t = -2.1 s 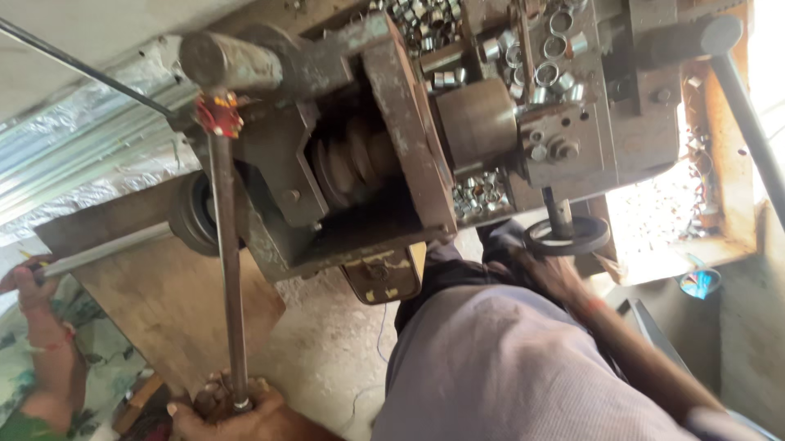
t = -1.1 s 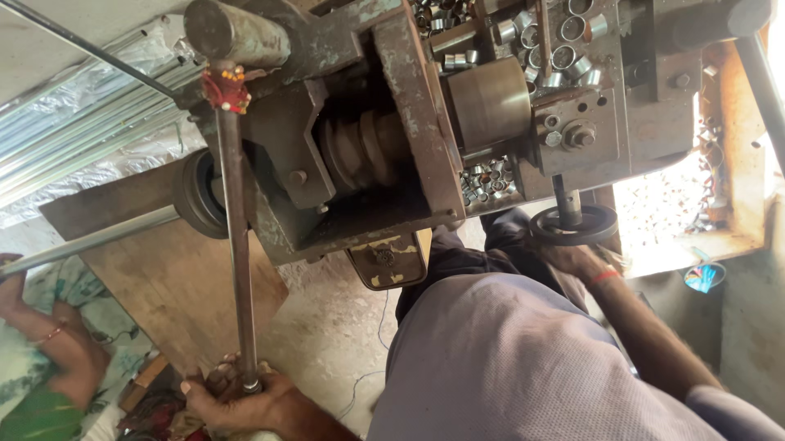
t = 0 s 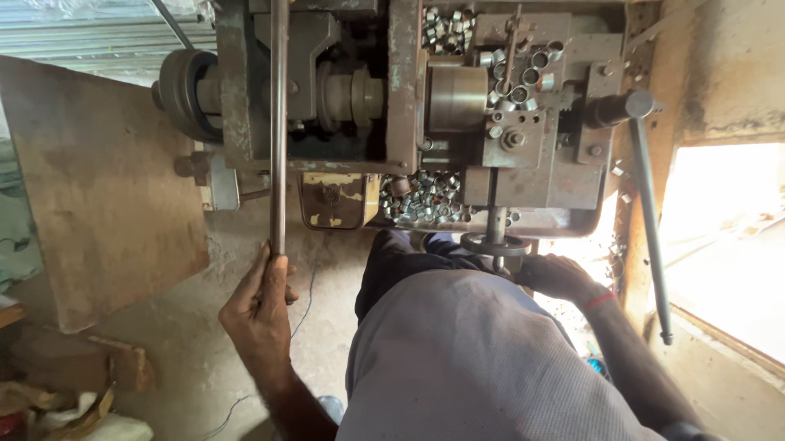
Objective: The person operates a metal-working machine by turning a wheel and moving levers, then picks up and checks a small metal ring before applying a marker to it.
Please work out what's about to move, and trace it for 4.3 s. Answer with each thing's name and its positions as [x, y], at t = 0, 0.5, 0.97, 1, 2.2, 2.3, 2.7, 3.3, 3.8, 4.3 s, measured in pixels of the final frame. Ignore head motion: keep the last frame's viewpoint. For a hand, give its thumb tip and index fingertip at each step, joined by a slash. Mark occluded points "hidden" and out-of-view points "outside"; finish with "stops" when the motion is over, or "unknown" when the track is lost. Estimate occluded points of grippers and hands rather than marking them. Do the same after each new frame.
long steel lever with ball end: [278, 129] [303, 143] [307, 141] [308, 140] [306, 132] [306, 131] [304, 134] [308, 129] [301, 133] [301, 134]
small shiny metal ring: hidden [554, 80] [543, 81] [544, 81] [535, 212] [533, 212] [534, 208] [521, 209] [540, 199] [550, 210]
left hand: [281, 263]/[266, 245] [318, 258]/[300, 232] [324, 257]/[306, 233] [324, 256]/[306, 232] [317, 259]/[302, 235] [318, 260]/[301, 235] [318, 263]/[301, 236] [320, 262]/[300, 240] [311, 263]/[294, 241] [311, 262]/[294, 242]
right hand: [520, 278]/[523, 282] [571, 95]/[581, 90] [544, 79]/[557, 83] [545, 79]/[557, 84] [558, 213]/[537, 220] [557, 215]/[534, 219] [550, 216]/[536, 213] [514, 221]/[554, 195] [547, 216]/[550, 188] [557, 224]/[550, 192]

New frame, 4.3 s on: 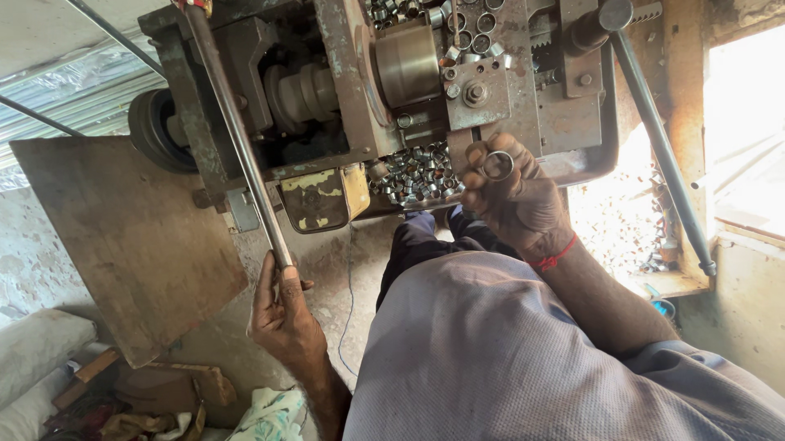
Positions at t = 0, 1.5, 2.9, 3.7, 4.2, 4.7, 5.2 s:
long steel lever with ball end: [243, 149] [246, 147] [253, 161] stops
small shiny metal ring: [498, 164] [484, 160] [480, 198] [500, 165] [483, 167] [469, 190] [415, 219]
left hand: [289, 269]/[270, 253] [295, 269]/[274, 251] [458, 207]/[448, 176] [425, 189]/[425, 174] [462, 197]/[439, 148] [474, 203]/[465, 166] [429, 229]/[412, 214]
right hand: [514, 177]/[498, 144] [495, 179]/[486, 152] [475, 220]/[488, 189] [515, 172]/[501, 148] [505, 170]/[466, 149] [483, 185]/[459, 185] [540, 180]/[543, 178]

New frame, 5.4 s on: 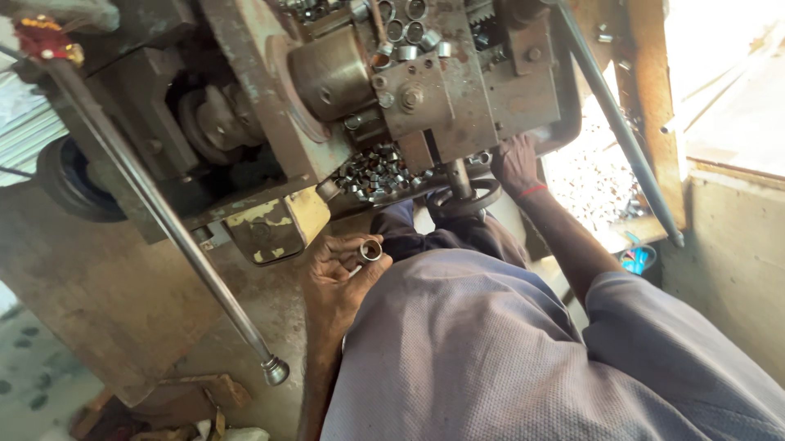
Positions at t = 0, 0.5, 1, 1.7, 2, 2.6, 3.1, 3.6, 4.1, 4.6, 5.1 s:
small shiny metal ring: [370, 250] [359, 248] [366, 232] [350, 234] [354, 229] [367, 233] [376, 234] [397, 227] [370, 233] [379, 236] [377, 232]
orange marker-like plastic tool: hidden hidden [539, 159] [517, 161] [479, 204] [432, 221] [434, 218] [424, 220] [449, 206] [443, 215] [442, 220]
left hand: [382, 259]/[365, 246] [353, 256]/[357, 229] [357, 254]/[357, 213] [364, 245]/[333, 220] [358, 246]/[343, 208] [368, 247]/[359, 216] [382, 249]/[370, 219] [401, 256]/[375, 218] [384, 240]/[360, 219] [396, 249]/[374, 223] [391, 240]/[379, 217]
right hand: [497, 152]/[494, 147] [506, 136]/[501, 126] [545, 174]/[560, 167] [513, 176]/[538, 149] [484, 226]/[495, 193] [442, 241]/[445, 216] [446, 233]/[452, 213] [434, 243]/[438, 210] [463, 235]/[464, 201] [449, 238]/[448, 207] [449, 245]/[440, 211]

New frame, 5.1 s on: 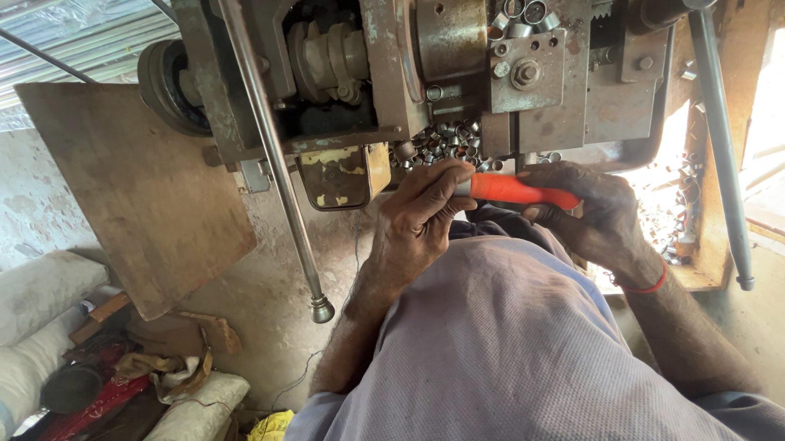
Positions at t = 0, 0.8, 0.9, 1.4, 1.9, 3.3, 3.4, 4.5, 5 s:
small shiny metal ring: [462, 186] [460, 189] [463, 191] [471, 211] [467, 214] [462, 227] [461, 226] [468, 238] [472, 239]
orange marker-like plastic tool: [524, 191] [522, 195] [523, 196] [523, 214] [515, 219] [504, 230] [501, 229] [491, 241] [497, 242]
left hand: [471, 199]/[471, 169] [468, 200]/[470, 172] [473, 206]/[471, 173] [483, 233]/[477, 197] [482, 226]/[480, 198] [472, 238]/[473, 216] [470, 238]/[471, 216] [478, 249]/[474, 230] [482, 253]/[478, 231]
right hand: [524, 218]/[524, 181] [521, 215]/[521, 178] [516, 219]/[518, 181] [509, 238]/[518, 197] [502, 237]/[507, 201] [495, 249]/[495, 210] [493, 249]/[493, 211] [482, 257]/[485, 225] [488, 260]/[489, 220]

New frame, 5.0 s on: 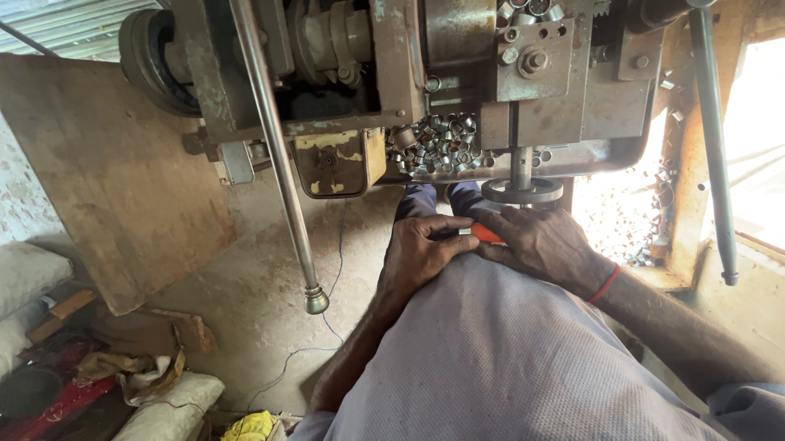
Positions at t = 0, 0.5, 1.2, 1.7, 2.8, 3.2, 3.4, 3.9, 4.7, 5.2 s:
long steel lever with ball end: [273, 130] [273, 130] [273, 130] [273, 130] [264, 71] [266, 70] [269, 73] [263, 70] [248, 94] [223, 95]
small shiny metal ring: [465, 230] [437, 219] hidden hidden hidden hidden hidden hidden hidden hidden
orange marker-like plastic tool: [489, 234] [542, 208] [566, 179] hidden hidden hidden hidden hidden hidden hidden
bunch of cut metal rings: [529, 9] [529, 9] [529, 9] [529, 9] outside outside outside hidden hidden hidden
left hand: [475, 244]/[470, 223] [447, 228]/[444, 214] [431, 162]/[430, 161] [366, 214]/[364, 205] [326, 217]/[305, 205] [326, 216]/[304, 205] [327, 219]/[303, 207] [323, 218]/[307, 206] [327, 233]/[307, 209] [306, 236]/[288, 212]
right hand: [480, 251]/[481, 211] [529, 207]/[540, 205] [562, 175]/[566, 168] [599, 154]/[615, 138] outside outside outside outside [450, 118]/[428, 87] [442, 121]/[435, 85]

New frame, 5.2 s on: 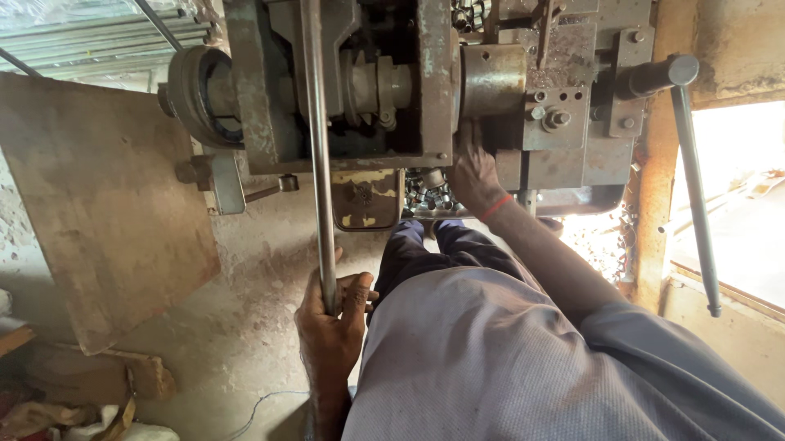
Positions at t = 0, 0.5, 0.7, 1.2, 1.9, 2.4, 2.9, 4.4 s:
long steel lever with ball end: [319, 147] [318, 144] [318, 143] [316, 144] [320, 136] [324, 153] [306, 146] [304, 179]
left hand: [366, 277]/[343, 252] [359, 279]/[335, 251] [358, 283]/[338, 251] [360, 295]/[339, 250] [359, 290]/[349, 246] [359, 282]/[356, 230] [348, 286]/[331, 237] [366, 278]/[341, 257]
right hand: [456, 166]/[451, 134] [445, 171]/[453, 138] [447, 160]/[453, 133] [449, 111]/[449, 97] [453, 164]/[454, 143] [454, 267]/[453, 256] [524, 263]/[523, 266] [533, 182]/[530, 166]

